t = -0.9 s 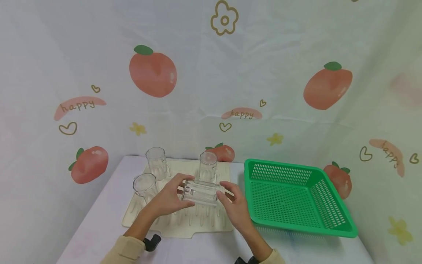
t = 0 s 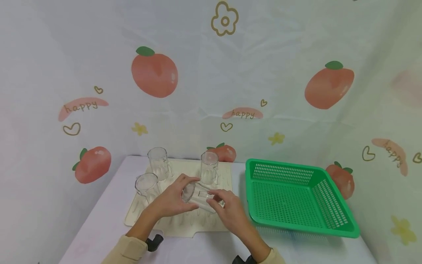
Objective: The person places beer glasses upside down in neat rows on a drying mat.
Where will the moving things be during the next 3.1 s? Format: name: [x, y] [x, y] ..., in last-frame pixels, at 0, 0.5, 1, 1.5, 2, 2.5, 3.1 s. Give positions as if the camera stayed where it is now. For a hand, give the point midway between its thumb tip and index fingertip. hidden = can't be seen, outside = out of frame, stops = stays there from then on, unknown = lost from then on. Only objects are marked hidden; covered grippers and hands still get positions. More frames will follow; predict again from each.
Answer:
left hand: [197, 194] [196, 194] [182, 176] [131, 158] [117, 176] [130, 189] [132, 194]
right hand: [205, 198] [202, 201] [208, 197] [213, 196] [217, 196] stops

